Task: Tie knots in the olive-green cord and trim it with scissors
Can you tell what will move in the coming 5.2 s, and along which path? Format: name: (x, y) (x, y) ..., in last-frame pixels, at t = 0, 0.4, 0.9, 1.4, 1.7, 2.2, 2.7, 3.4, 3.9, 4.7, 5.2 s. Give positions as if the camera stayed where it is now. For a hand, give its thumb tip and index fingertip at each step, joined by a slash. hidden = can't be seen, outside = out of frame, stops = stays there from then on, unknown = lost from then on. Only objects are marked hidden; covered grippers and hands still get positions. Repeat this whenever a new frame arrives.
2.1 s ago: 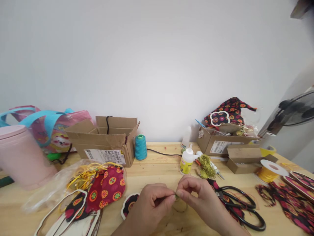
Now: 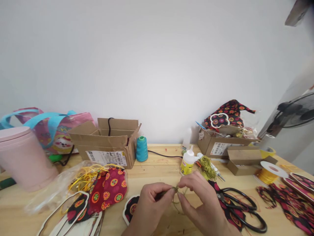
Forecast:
olive-green cord: (177, 193) (178, 193) (181, 206) (181, 199) (180, 195) (179, 192) (179, 194) (177, 189) (175, 188) (181, 198) (180, 199)
left hand: (174, 189)/(175, 202) (174, 190)/(176, 204) (180, 206)/(179, 224) (177, 199)/(178, 214) (174, 194)/(178, 203) (173, 191)/(180, 194) (175, 193)/(179, 200) (172, 191)/(175, 199) (174, 186)/(173, 190) (181, 199)/(180, 199) (181, 197)/(178, 196)
right hand: (181, 192)/(179, 189) (181, 190)/(179, 194) (182, 197)/(184, 204) (178, 192)/(185, 200) (181, 190)/(185, 200) (181, 186)/(182, 197) (179, 184)/(182, 196) (175, 198)/(181, 210) (182, 179)/(175, 197) (184, 190)/(178, 195) (185, 190)/(180, 187)

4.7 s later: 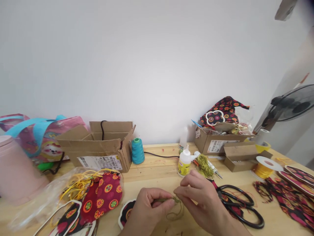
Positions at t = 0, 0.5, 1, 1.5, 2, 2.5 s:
olive-green cord: (177, 201) (176, 202) (174, 199) (176, 200) (173, 196) (176, 197)
left hand: (177, 202)/(176, 202) (177, 200)/(174, 200) (174, 198)/(172, 199) (173, 196)/(171, 205) (175, 195)/(174, 198) (176, 197)/(174, 203)
right hand: (180, 192)/(174, 198) (181, 193)/(176, 190) (178, 195)/(174, 199) (176, 193)/(177, 201) (179, 197)/(177, 198) (180, 194)/(179, 199)

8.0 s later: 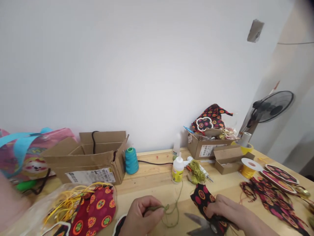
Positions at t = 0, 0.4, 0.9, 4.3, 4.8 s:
olive-green cord: (168, 210) (170, 213) (171, 213) (173, 215) (174, 220)
black-handled scissors: (213, 225) (204, 226) (202, 226) hidden hidden
left hand: (168, 207)/(161, 214) (168, 214)/(164, 215) (167, 213)/(165, 214) (166, 215)/(172, 219) (168, 223)/(174, 225)
right hand: outside/(206, 220) outside/(193, 213) outside/(192, 213) unknown

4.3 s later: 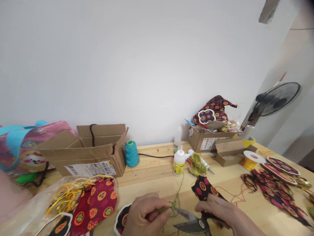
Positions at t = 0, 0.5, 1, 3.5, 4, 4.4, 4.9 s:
black-handled scissors: hidden hidden (209, 216) (218, 192) stops
left hand: (167, 207)/(172, 211) (168, 214)/(175, 217) (165, 205)/(168, 211) unknown

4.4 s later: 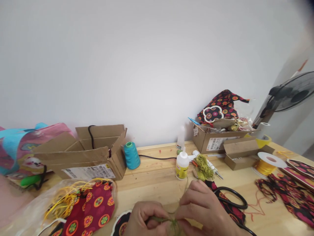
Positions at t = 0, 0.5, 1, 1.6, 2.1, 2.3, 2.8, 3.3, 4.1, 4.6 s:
olive-green cord: (174, 224) (176, 225) (175, 228) (176, 227) (176, 226) (177, 227) (178, 227) (174, 214) (170, 208) (172, 209)
right hand: (178, 213)/(176, 218) (180, 218)/(179, 225) (181, 217)/(183, 222) (184, 217)/(183, 223) (181, 216)/(182, 224) (182, 222)/(181, 226) (187, 219)/(184, 226) (182, 207)/(182, 209) (173, 208)/(175, 216) (178, 211)/(178, 217)

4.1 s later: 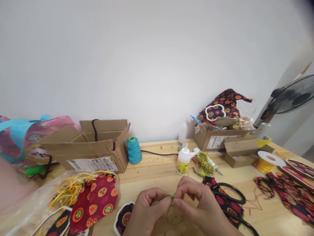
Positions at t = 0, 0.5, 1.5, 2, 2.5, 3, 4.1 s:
olive-green cord: (172, 199) (174, 200) (176, 207) (178, 213) (181, 212) (180, 206) (172, 200)
left hand: (172, 196)/(171, 203) (174, 200)/(175, 208) (180, 206)/(175, 211) (178, 213)/(179, 226) (175, 216)/(174, 220) unknown
right hand: (175, 199)/(177, 206) (180, 202)/(179, 207) (175, 218)/(182, 215) (175, 206)/(179, 212) (181, 212)/(184, 211) (177, 199)/(176, 214) (177, 201)/(173, 203)

